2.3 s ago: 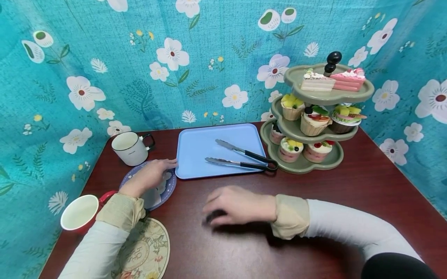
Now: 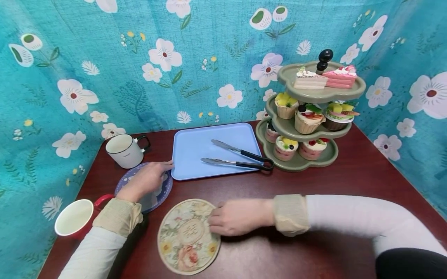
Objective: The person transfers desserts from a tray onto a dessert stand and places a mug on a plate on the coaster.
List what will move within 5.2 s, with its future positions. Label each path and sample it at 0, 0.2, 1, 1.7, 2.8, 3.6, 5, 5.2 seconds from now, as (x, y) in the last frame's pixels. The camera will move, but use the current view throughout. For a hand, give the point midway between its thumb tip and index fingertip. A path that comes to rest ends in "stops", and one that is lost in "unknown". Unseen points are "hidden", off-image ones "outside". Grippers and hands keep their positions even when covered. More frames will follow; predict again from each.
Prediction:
round beige floral coaster: (189, 236) (214, 224) (307, 203) (342, 196) (351, 193) stops
left hand: (173, 170) (173, 170) (174, 171) (174, 172) (173, 171) (174, 172) (80, 202) (83, 207)
right hand: (219, 229) (245, 217) (344, 203) (377, 200) (386, 199) (387, 205) (385, 199) (385, 199)

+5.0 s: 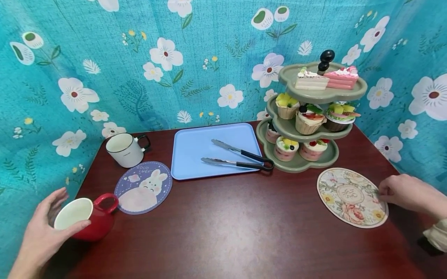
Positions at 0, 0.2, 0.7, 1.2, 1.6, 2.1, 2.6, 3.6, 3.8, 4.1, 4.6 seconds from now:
red mug with white interior: (84, 219) (84, 218) (84, 218) (97, 213) (119, 195) (155, 181) (188, 172) (217, 176) (219, 176) (219, 177) (221, 182)
left hand: (80, 201) (83, 205) (88, 210) (102, 203) (125, 188) (161, 174) (196, 167) (228, 172) (229, 173) (230, 175) (231, 179)
right hand: (385, 201) (385, 200) (385, 200) (385, 201) (385, 202) (382, 197) (314, 186) (242, 171) (242, 175) (242, 176) (240, 179)

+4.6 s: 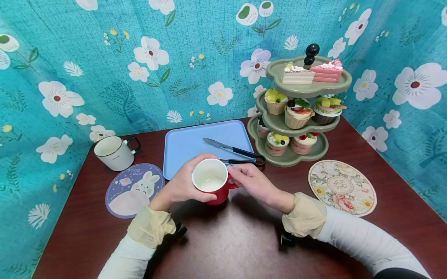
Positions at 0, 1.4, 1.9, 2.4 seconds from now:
red mug with white interior: (212, 181) (231, 176) (269, 167) (306, 163)
left hand: (222, 177) (209, 176) (165, 181) (142, 206)
right hand: (232, 177) (253, 169) (296, 161) (333, 157)

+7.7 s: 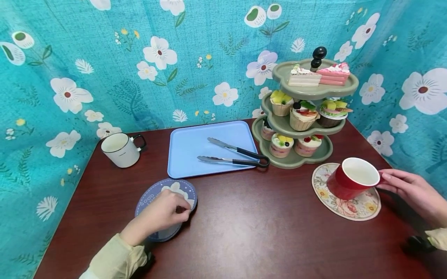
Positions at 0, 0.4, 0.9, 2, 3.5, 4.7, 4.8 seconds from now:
round purple bunny coaster: (166, 209) (191, 211) (224, 216) (229, 216) (227, 216) (229, 215) (231, 214)
left hand: (188, 214) (214, 213) (254, 222) (190, 174) (182, 179) stops
right hand: (389, 175) (380, 188) (379, 191) (375, 209) (258, 236) (260, 225) (262, 221)

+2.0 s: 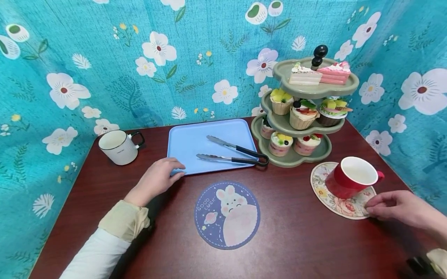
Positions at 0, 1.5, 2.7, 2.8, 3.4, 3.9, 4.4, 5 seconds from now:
round purple bunny coaster: (228, 215) (226, 214) (228, 213) (230, 212) (255, 210) (276, 202) (282, 199) (284, 198)
right hand: (372, 208) (257, 234) (259, 223) (261, 220) (290, 203) (310, 190) (315, 189) (316, 190)

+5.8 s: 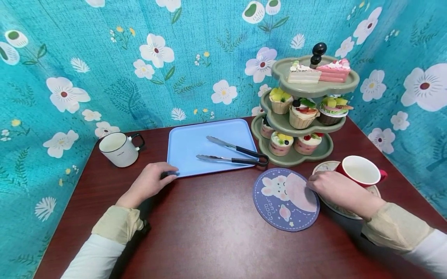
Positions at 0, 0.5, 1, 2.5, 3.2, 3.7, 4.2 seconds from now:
white mug with black handle: (119, 150) (119, 150) (118, 150) (120, 151) (132, 145) (152, 146) (170, 147)
left hand: (179, 173) (120, 141) (117, 141) (121, 143) (134, 134) (156, 136) (174, 139)

